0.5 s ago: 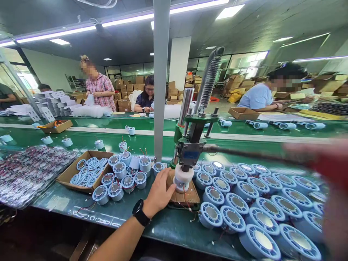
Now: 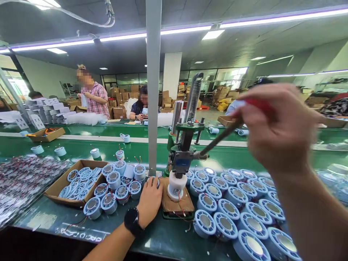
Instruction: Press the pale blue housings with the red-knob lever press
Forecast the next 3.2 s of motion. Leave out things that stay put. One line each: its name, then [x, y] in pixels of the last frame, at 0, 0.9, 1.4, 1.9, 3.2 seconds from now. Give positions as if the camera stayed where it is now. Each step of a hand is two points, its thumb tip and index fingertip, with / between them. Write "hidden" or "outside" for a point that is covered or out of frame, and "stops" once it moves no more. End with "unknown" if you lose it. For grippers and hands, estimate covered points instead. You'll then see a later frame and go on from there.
red-knob press lever: [235, 125] [210, 115] stops
pale blue housing with wires: [176, 190] [177, 193] outside [310, 229] [310, 229]
pale blue housing with wires: [154, 181] [155, 201] [155, 201] [155, 201] [163, 230]
pale blue slotted ring: hidden hidden hidden [141, 223] [164, 224]
left hand: [157, 190]/[162, 185] [87, 166]/[90, 166] unknown
right hand: [244, 105]/[232, 100] [170, 195]/[186, 181] outside unknown

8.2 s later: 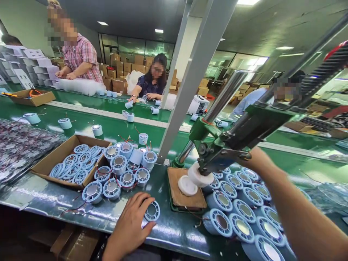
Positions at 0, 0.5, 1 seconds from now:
pale blue slotted ring: [151, 211] [146, 208] [170, 218]
left hand: [150, 221]/[155, 200] [145, 214]/[146, 199] [166, 228]/[173, 202]

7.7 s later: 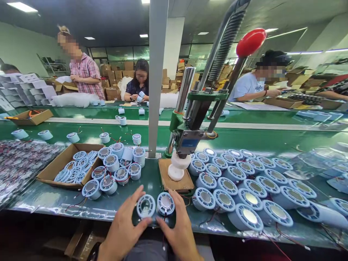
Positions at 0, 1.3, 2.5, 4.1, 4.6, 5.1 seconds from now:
red-knob press lever: [231, 80] [231, 80] [257, 171] [229, 83] stops
pale blue slotted ring: [146, 207] [161, 198] hidden hidden hidden hidden
pale blue housing with wires: [165, 204] [161, 203] [176, 172] [339, 216] hidden hidden
left hand: [146, 212]/[142, 187] [161, 203]/[158, 185] [179, 178]/[169, 153] unknown
right hand: [167, 214]/[168, 191] [191, 191]/[185, 166] [293, 185]/[281, 179] [300, 219]/[299, 205] unknown

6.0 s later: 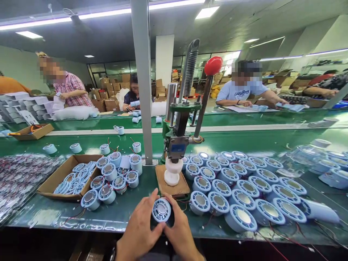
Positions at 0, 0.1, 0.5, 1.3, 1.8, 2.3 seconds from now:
red-knob press lever: [204, 99] [204, 99] [204, 99] [199, 105] [200, 104] [202, 103]
pale blue housing with wires: [162, 213] [163, 213] [163, 213] [172, 176] stops
left hand: [159, 222]/[159, 194] [160, 222]/[164, 192] [161, 220]/[157, 192] [174, 178]/[173, 165] [149, 193]/[150, 177] [147, 209]/[150, 191]
right hand: [166, 222]/[162, 197] [167, 220]/[164, 196] [165, 219]/[169, 192] [207, 49]/[195, 59] unknown

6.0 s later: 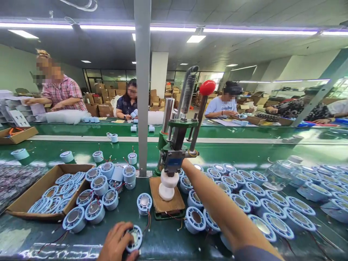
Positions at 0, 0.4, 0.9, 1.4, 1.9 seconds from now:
pale blue slotted ring: [133, 238] [144, 235] [138, 228] [138, 224] [156, 228]
pale blue housing with wires: hidden hidden [166, 248] [162, 234] [157, 235]
left hand: [136, 247]/[131, 243] [141, 249]/[145, 236] [135, 241]/[140, 223] [137, 233]/[138, 210] [152, 243]/[157, 207]

